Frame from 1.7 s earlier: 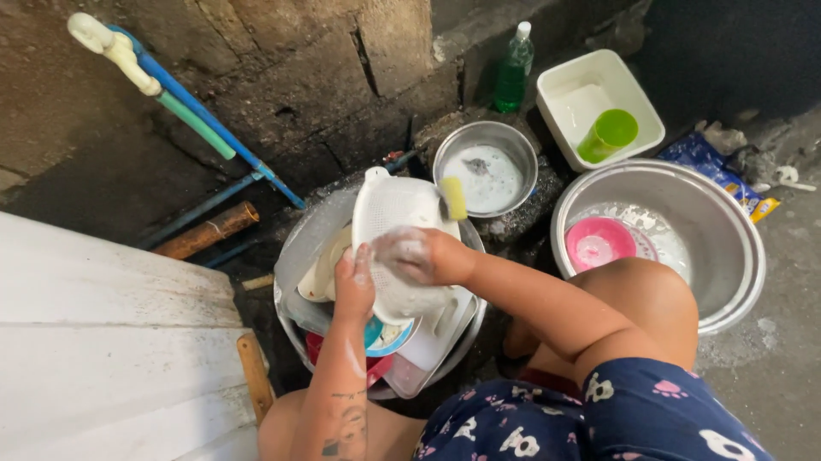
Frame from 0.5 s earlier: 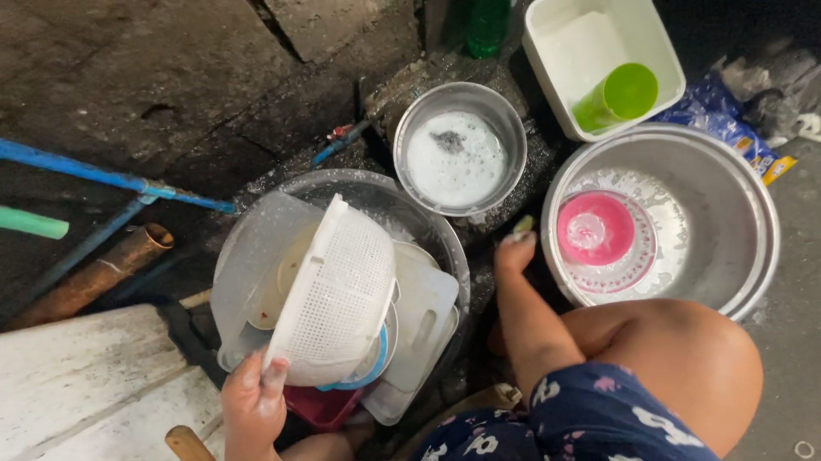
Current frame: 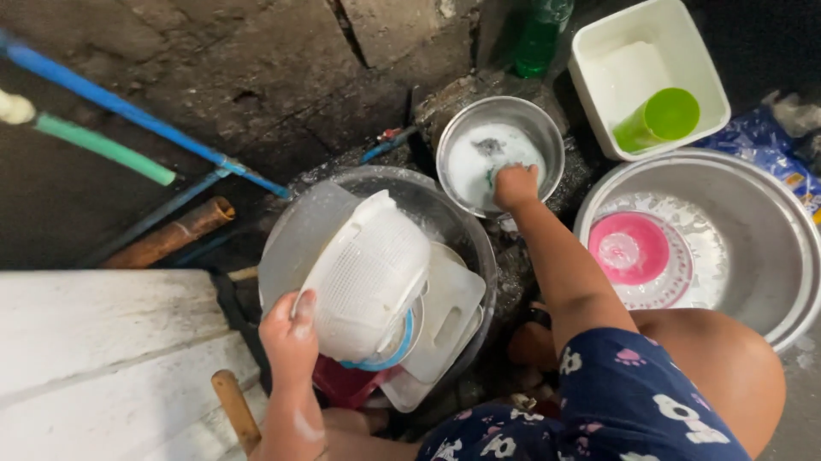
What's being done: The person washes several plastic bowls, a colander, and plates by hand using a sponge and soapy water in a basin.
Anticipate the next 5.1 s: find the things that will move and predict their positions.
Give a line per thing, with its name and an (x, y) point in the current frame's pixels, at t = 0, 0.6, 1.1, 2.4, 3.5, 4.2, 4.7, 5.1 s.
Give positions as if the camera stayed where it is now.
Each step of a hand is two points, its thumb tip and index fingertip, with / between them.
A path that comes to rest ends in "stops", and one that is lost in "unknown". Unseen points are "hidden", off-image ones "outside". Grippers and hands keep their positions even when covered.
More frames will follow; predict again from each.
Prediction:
white plastic colander: (367, 279) (372, 293) (383, 289) (357, 356) (375, 309) (350, 311) (368, 323) (368, 299)
yellow-green sponge: (495, 177) (398, 217) (347, 317) (457, 303) (356, 325) (357, 314) (391, 223) (439, 282)
left hand: (307, 295)/(306, 316) (332, 294)/(337, 309) (312, 301)/(323, 310) (226, 320)/(276, 286) (313, 323)/(298, 303) (307, 321)/(289, 291) (318, 311)/(310, 279) (305, 320)/(287, 288)
right hand: (499, 187)/(496, 188) (383, 241)/(384, 217) (353, 304)/(349, 272) (425, 343)/(426, 305) (368, 327)/(348, 316) (352, 332)/(338, 302) (417, 246)/(416, 242) (371, 303)/(360, 270)

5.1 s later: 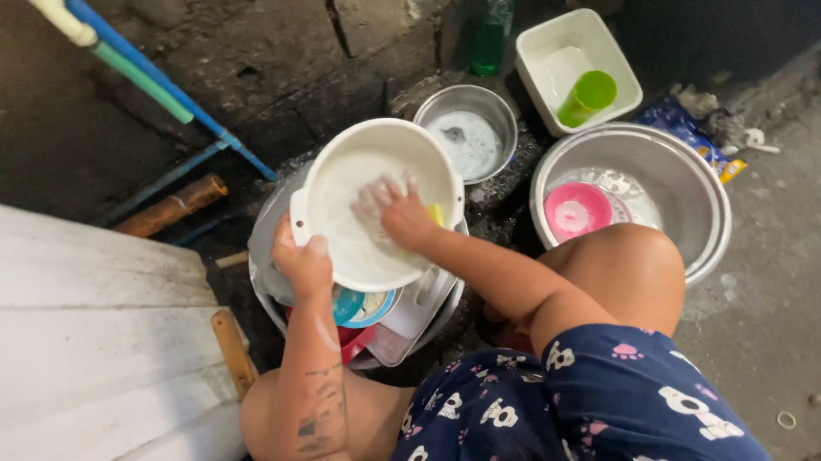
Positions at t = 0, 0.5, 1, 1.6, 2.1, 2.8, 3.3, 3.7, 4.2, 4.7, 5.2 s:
white plastic colander: (378, 205) (364, 189) (670, 134) (702, 172) (649, 34) (585, 16) (588, 33) stops
yellow-green sponge: (432, 215) (387, 269) (652, 172) (681, 214) (666, 29) (546, 55) (463, 123) (454, 136) (461, 144) (412, 173) (326, 232)
cream plate: hidden hidden (342, 229) (342, 229) (342, 229) (342, 229) (342, 229) (340, 226) (334, 227) (341, 213) (369, 247)
left hand: (320, 238)/(305, 208) (319, 237)/(295, 210) (329, 224)/(315, 204) (294, 243)/(279, 225) (302, 235)/(293, 218) (329, 232)/(327, 221) (332, 245)/(328, 241) (373, 258)/(365, 228) (357, 237)/(352, 208) (316, 240)/(318, 215) (328, 252)/(319, 242)
right hand: (374, 237)/(364, 208) (394, 286)/(376, 267) (674, 175)/(654, 170) (660, 191)/(668, 180) (705, 35)/(669, 16) (533, 69)/(549, 52) (470, 131)/(466, 119) (463, 156)/(449, 149) (468, 157)/(460, 156) (409, 195)/(398, 173) (358, 222)/(342, 202)

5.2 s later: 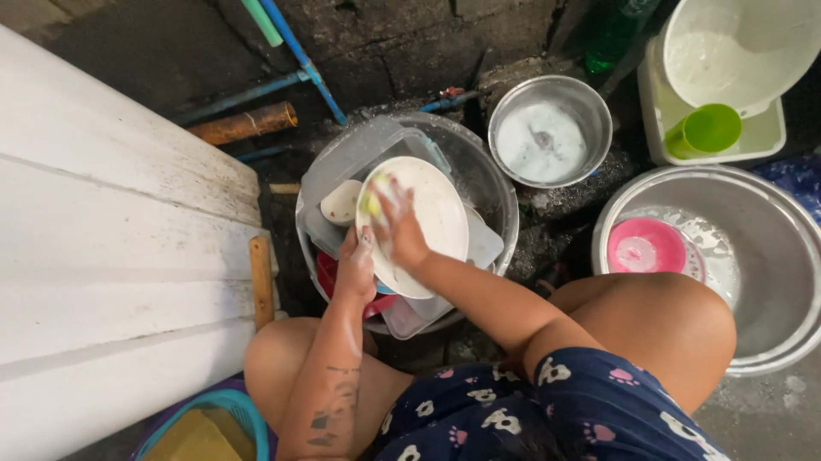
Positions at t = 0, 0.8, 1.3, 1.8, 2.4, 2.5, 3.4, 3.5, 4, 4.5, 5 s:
yellow-green sponge: (376, 199) (439, 150) (384, 209) (433, 147) (398, 185) (416, 175) (390, 220) (402, 209) (410, 218) (410, 226) (417, 189)
cream plate: (413, 227) (420, 228) (433, 241) (430, 236) (427, 254) (427, 250) (429, 246) (434, 249) (443, 253) (428, 245) (420, 239)
left hand: (371, 225)/(366, 209) (411, 261)/(400, 228) (412, 260)/(398, 230) (423, 282)/(389, 222) (399, 284)/(378, 230) (405, 282)/(382, 226) (401, 273)/(394, 234) (406, 274)/(395, 236) (409, 278)/(401, 233) (406, 276)/(392, 228) (403, 276)/(384, 224)
right hand: (410, 198)/(400, 172) (426, 154)/(436, 140) (404, 184)/(402, 175) (420, 156)/(425, 155) (401, 192)/(401, 168) (409, 178)/(415, 152) (389, 237)/(383, 218) (396, 218)/(398, 207) (409, 227)/(410, 218) (410, 240)/(411, 231) (406, 203)/(412, 186)

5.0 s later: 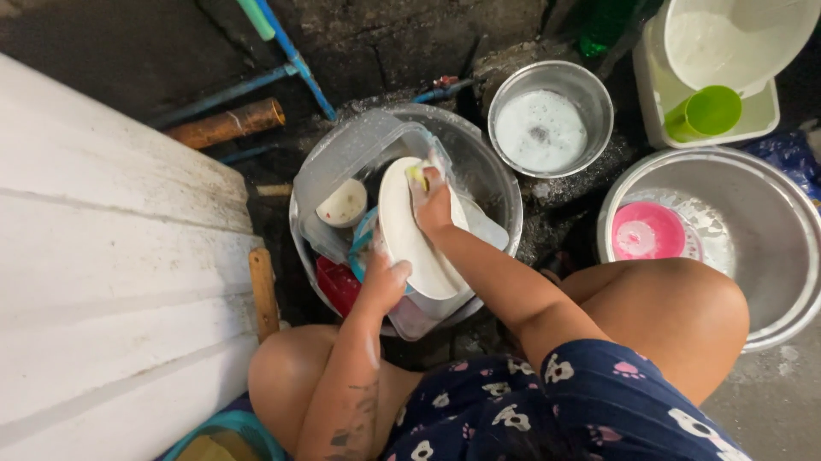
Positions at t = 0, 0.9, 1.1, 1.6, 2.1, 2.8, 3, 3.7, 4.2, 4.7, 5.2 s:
yellow-green sponge: (418, 177) (393, 200) (423, 172) (392, 212) (434, 174) (475, 143) (457, 159) (433, 178) (393, 217) (490, 163) (522, 166)
cream plate: (423, 228) (424, 222) (432, 229) (450, 233) (448, 250) (453, 213) (448, 220) (447, 232) (428, 225) (429, 219) (446, 204)
left hand: (412, 267)/(389, 214) (415, 263)/(394, 214) (415, 272)/(402, 221) (413, 271)/(406, 237) (422, 275)/(409, 227) (353, 233)/(371, 215) (386, 231)/(366, 203) (414, 240)/(414, 229) (390, 226)/(389, 212) (370, 225)/(373, 220) (423, 221)/(416, 225)
right hand: (407, 191)/(413, 174) (397, 205)/(405, 187) (419, 176)/(458, 141) (377, 252)/(376, 235) (423, 162)/(431, 164) (458, 150)/(462, 123) (439, 169)/(441, 139) (418, 190)/(423, 158) (404, 227)/(399, 211) (469, 175)/(465, 160) (475, 187)/(468, 171)

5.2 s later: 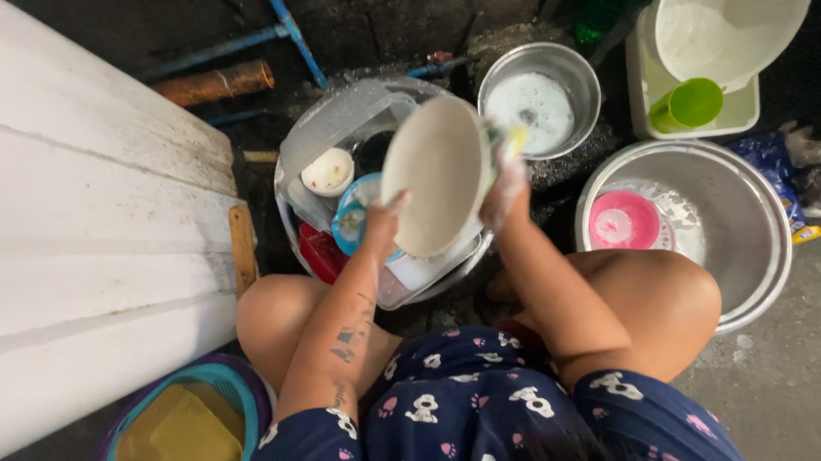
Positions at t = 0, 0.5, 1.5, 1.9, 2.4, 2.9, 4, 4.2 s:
yellow-green sponge: (512, 140) (523, 132) outside (757, 280) (636, 132) (533, 99) (475, 113) (392, 129)
cream plate: (436, 177) (455, 182) (818, 245) (681, 264) (672, 223) stops
black bowl with red inside: (372, 151) (372, 151) (372, 151) (372, 151) (372, 151) (397, 161) (398, 149) (411, 158)
small translucent blue lid: (351, 228) (351, 228) (379, 225) (368, 243) (367, 230) stops
left hand: (412, 192)/(406, 196) (436, 202)/(428, 200) (389, 216)/(382, 210) (367, 232)/(355, 229) (361, 240)/(339, 233) (425, 159)/(409, 135) (387, 171)/(376, 146) (373, 163)/(380, 158)
right hand: (464, 158)/(459, 143) (498, 155)/(505, 139) outside (768, 281)/(751, 268) (629, 147)/(645, 125) (550, 126)/(537, 106) (483, 121)/(484, 102) (392, 143)/(395, 120)

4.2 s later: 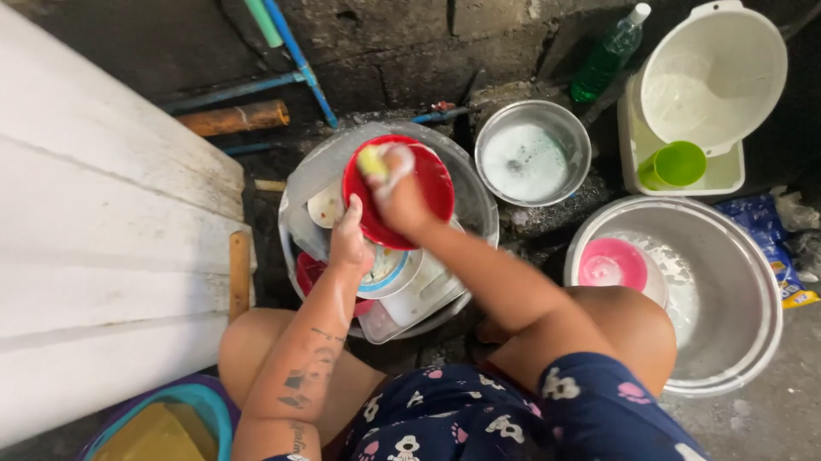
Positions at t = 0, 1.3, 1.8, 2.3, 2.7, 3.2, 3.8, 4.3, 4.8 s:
yellow-green sponge: (375, 163) (340, 226) (372, 229) (388, 181) (394, 202) (435, 196) (390, 192) (408, 230) (400, 178)
black bowl with red inside: (399, 191) (369, 181) (367, 201) (399, 213) (413, 226) (410, 243) (393, 233) (384, 194) (390, 216)
left hand: (355, 192)/(362, 188) (333, 213)/(328, 198) (332, 194)/(332, 188) (354, 205)/(355, 198) (369, 217)/(372, 228) (354, 231)/(387, 226) (385, 218)/(377, 216) (359, 229)/(361, 200) (386, 213)/(387, 208)
right hand: (374, 175)/(378, 156) (342, 247)/(344, 236) (361, 244)/(356, 236) (379, 214)/(387, 211) (387, 243)/(400, 233) (431, 229)/(420, 204) (388, 208)/(387, 194) (386, 237)/(412, 219) (393, 198)/(397, 180)

